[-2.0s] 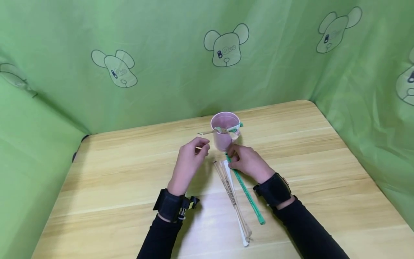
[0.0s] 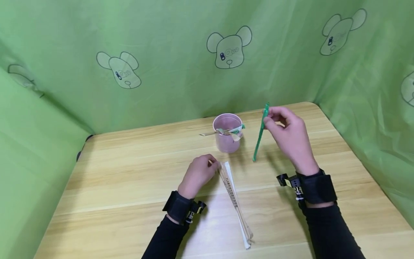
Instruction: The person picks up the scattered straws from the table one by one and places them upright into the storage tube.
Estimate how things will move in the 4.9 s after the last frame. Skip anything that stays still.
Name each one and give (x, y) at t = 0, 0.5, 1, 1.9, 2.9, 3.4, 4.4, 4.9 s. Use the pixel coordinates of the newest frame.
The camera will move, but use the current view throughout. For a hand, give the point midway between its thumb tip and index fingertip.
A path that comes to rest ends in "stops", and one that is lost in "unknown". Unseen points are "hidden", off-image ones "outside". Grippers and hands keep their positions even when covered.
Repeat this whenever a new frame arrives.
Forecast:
green wrapped straw: (261, 133) (273, 109) (248, 120) (239, 128) stops
brown paper-wrapped straw: (233, 198) (233, 198) (233, 198) (233, 197) (217, 197) (204, 169) (192, 127) (205, 129)
white wrapped straw: (237, 205) (237, 205) (237, 205) (237, 205) (237, 205) (237, 205) (237, 205) (213, 190)
left hand: (220, 164) (223, 166) (223, 166) (223, 165) (218, 167) (201, 136) (176, 131) (193, 132)
right hand: (266, 116) (287, 105) (261, 113) (248, 123) (251, 121) (252, 120) (235, 158) (230, 167)

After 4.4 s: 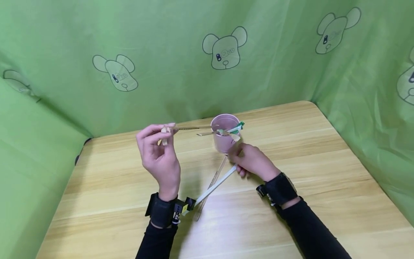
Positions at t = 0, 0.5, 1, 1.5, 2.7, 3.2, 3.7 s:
brown paper-wrapped straw: (189, 128) (202, 130) (206, 131) (211, 131) stops
white wrapped straw: (211, 190) (209, 190) (230, 200) (247, 195) (246, 171) (266, 122) (257, 114)
left hand: (173, 132) (190, 133) (196, 132) (204, 132) (214, 161) (226, 186) (233, 198)
right hand: (233, 158) (229, 167) (227, 165) (228, 163) (245, 137) (284, 102) (278, 98)

